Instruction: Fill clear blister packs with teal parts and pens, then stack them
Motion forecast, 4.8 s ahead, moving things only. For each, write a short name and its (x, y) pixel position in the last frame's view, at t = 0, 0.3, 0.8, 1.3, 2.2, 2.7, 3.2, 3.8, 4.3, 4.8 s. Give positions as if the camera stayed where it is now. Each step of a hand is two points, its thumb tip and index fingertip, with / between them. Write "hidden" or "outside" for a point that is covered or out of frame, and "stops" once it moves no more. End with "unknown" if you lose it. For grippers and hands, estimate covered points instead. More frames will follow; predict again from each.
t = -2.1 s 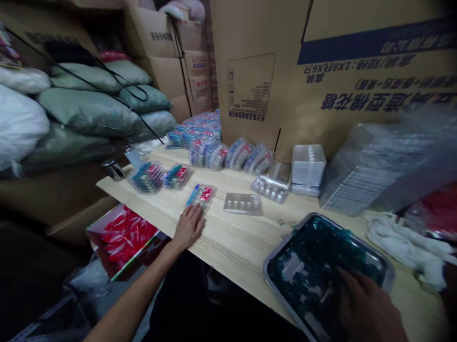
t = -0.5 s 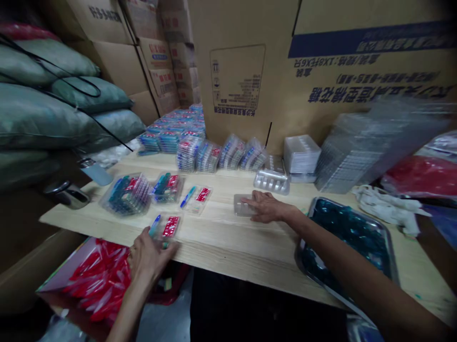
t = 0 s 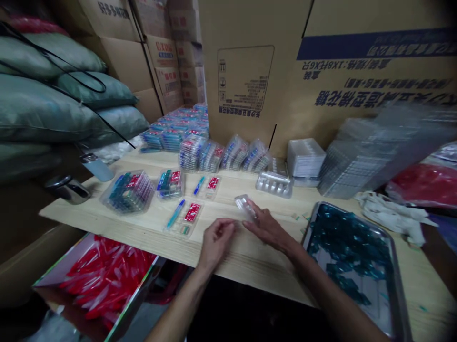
filled blister pack with blue pen and red parts: (184, 218) (184, 218) (184, 218) (184, 218) (177, 203) (163, 173) (219, 167) (267, 169) (261, 173) (188, 217)
small stack of empty clear blister trays: (247, 208) (252, 221) (254, 208) (269, 217) stops
left hand: (233, 224)/(233, 222) (252, 222)/(252, 223) (206, 195)/(207, 197) (212, 194)/(209, 195) (187, 209)/(180, 198) (165, 172)/(168, 171) (219, 179)/(214, 170) (281, 178)/(262, 169) (274, 180)/(255, 167) (199, 223)/(186, 209)
right hand: (243, 223)/(248, 202) (251, 222)/(248, 206) (247, 220)/(255, 203) (293, 212)/(291, 210) unknown

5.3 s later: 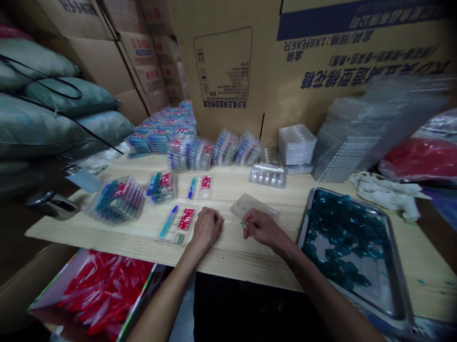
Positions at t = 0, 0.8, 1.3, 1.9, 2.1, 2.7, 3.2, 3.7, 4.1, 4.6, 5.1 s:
small bunch of green and white inserts: (229, 220) (240, 221) (248, 223) hidden hidden hidden (248, 208) (253, 218) (233, 226) (229, 230) (232, 227)
left hand: (221, 219)/(219, 218) (247, 223)/(241, 215) (250, 222)/(248, 219) (237, 211)/(239, 205) (246, 201)/(253, 200) (252, 204)/(254, 200) (255, 212)/(250, 203) (261, 215)/(257, 220) (235, 224)/(237, 218) (231, 231)/(232, 220) (233, 234)/(236, 221)

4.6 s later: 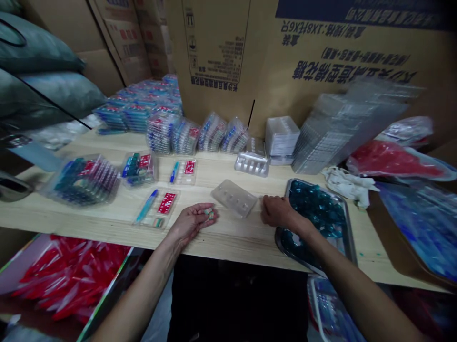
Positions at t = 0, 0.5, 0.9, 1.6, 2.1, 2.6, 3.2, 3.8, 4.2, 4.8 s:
small bunch of green and white inserts: (210, 215) (213, 212) (219, 210) (219, 206) (213, 206) (217, 209) (221, 208) (219, 205) (216, 205) (215, 203)
left hand: (212, 216)/(213, 206) (214, 219)/(217, 207) (220, 214)/(221, 205) (221, 205)/(220, 202) (212, 208)/(212, 199) (216, 213)/(216, 203) (222, 211)/(219, 202) (216, 211)/(215, 200) (218, 209)/(215, 199) (220, 207)/(216, 198)
right hand: (265, 211)/(265, 206) (267, 213)/(263, 207) (262, 204)/(259, 204) (225, 207)/(221, 204) (225, 209)/(216, 207) (230, 202)/(229, 205) (225, 208)/(226, 208) (225, 204)/(226, 207) (223, 210)/(221, 208) (222, 211)/(220, 206)

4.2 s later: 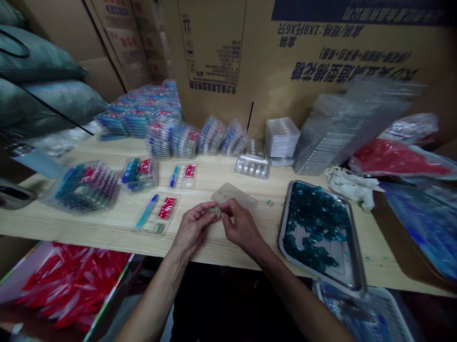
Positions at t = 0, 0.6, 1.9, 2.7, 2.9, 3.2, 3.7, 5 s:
small bunch of green and white inserts: (216, 211) (214, 209) (206, 202) (197, 205) (206, 208) (208, 209) (174, 183) (185, 185)
left hand: (218, 214)/(215, 204) (219, 213)/(216, 203) (207, 205)/(205, 194) (202, 208)/(198, 200) (208, 211)/(206, 202) (209, 211)/(207, 205) (183, 188)/(182, 182) (176, 193)/(185, 186)
right hand: (223, 215)/(221, 214) (222, 216)/(220, 212) (269, 207)/(269, 204) (270, 202)/(268, 200) (244, 204)/(240, 204) (217, 209)/(214, 213) (215, 213)/(208, 207) (251, 203)/(246, 197)

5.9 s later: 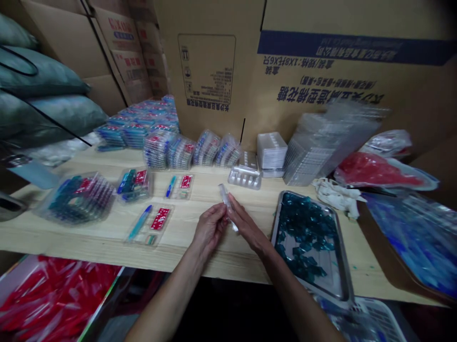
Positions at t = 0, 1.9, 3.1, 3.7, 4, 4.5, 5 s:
small stack of empty clear blister trays: (228, 207) (228, 217) (258, 190) (265, 185) stops
single clear blister tray: hidden hidden (211, 224) (193, 230) (183, 232) (186, 230) (191, 225)
single clear blister tray: hidden hidden (234, 216) (227, 216) (217, 205) (208, 191) (209, 187)
left hand: (227, 207)/(226, 206) (230, 219)/(233, 221) (220, 246)/(220, 226) (184, 207)/(184, 186) (183, 223)/(171, 209) (193, 256)/(196, 250) (200, 248)/(203, 243)
right hand: (229, 211)/(228, 194) (233, 221)/(232, 201) (268, 202)/(266, 188) (237, 227)/(231, 210) (223, 207)/(219, 195) (220, 209)/(217, 204) (212, 198)/(208, 182)

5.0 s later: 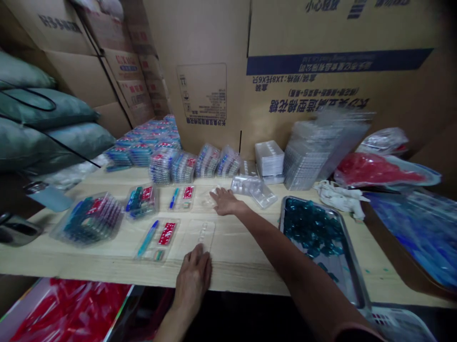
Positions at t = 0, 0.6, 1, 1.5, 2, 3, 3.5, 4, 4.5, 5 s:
single clear blister tray: (198, 237) (201, 221) stops
single clear blister tray: (213, 198) (244, 223) (251, 233) stops
metal tray of teal parts: (319, 245) (319, 245) (319, 245) (302, 238) (296, 223) stops
left hand: (207, 260)/(210, 254) (242, 234)/(247, 210) (248, 227)/(242, 208) (304, 293)/(295, 284) (289, 263)/(292, 245) (281, 215)/(281, 209) (272, 206)/(268, 202) (250, 221)/(256, 219) (248, 218)/(254, 217) (242, 223)/(251, 217)
right hand: (216, 209)/(211, 193) (254, 231)/(251, 234) (319, 224)/(316, 207) (298, 223)/(292, 215) (273, 197)/(272, 189) (301, 220)/(293, 210) (293, 216)/(286, 211) (281, 227)/(276, 221) stops

